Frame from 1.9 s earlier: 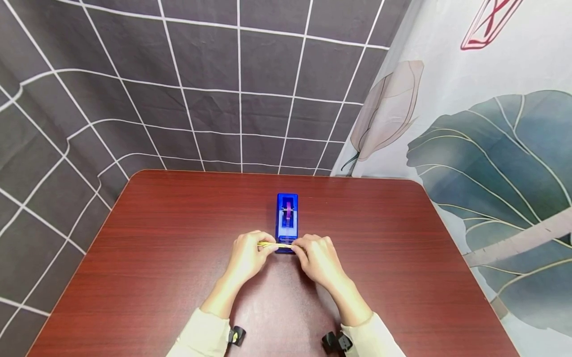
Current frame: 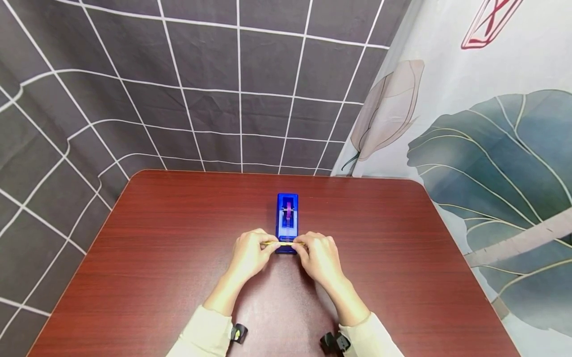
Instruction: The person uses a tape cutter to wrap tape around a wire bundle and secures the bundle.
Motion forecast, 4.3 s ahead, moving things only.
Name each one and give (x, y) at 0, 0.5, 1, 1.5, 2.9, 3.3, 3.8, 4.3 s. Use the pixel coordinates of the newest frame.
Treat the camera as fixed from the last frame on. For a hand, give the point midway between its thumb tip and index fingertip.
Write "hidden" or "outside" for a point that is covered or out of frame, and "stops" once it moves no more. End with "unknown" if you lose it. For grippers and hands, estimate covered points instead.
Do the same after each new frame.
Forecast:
yellow wire bundle: (285, 243) (286, 245) (286, 253) (287, 259) (286, 266) stops
left hand: (282, 245) (282, 248) (282, 256) (282, 262) (282, 269) stops
right hand: (297, 246) (297, 248) (298, 256) (298, 264) stops

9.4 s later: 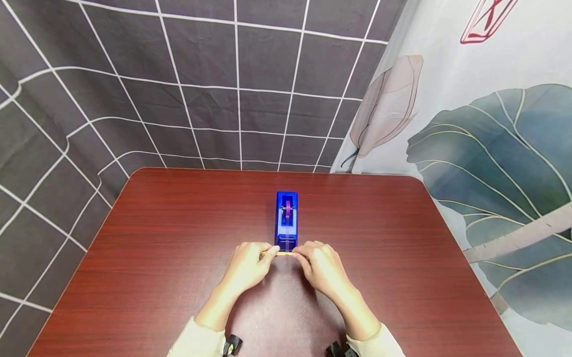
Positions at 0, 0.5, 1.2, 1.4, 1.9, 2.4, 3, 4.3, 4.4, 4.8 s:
left hand: (278, 256) (279, 255) (280, 253) (280, 253) (279, 253) (279, 254) (280, 253) (280, 251) (281, 251) (278, 243)

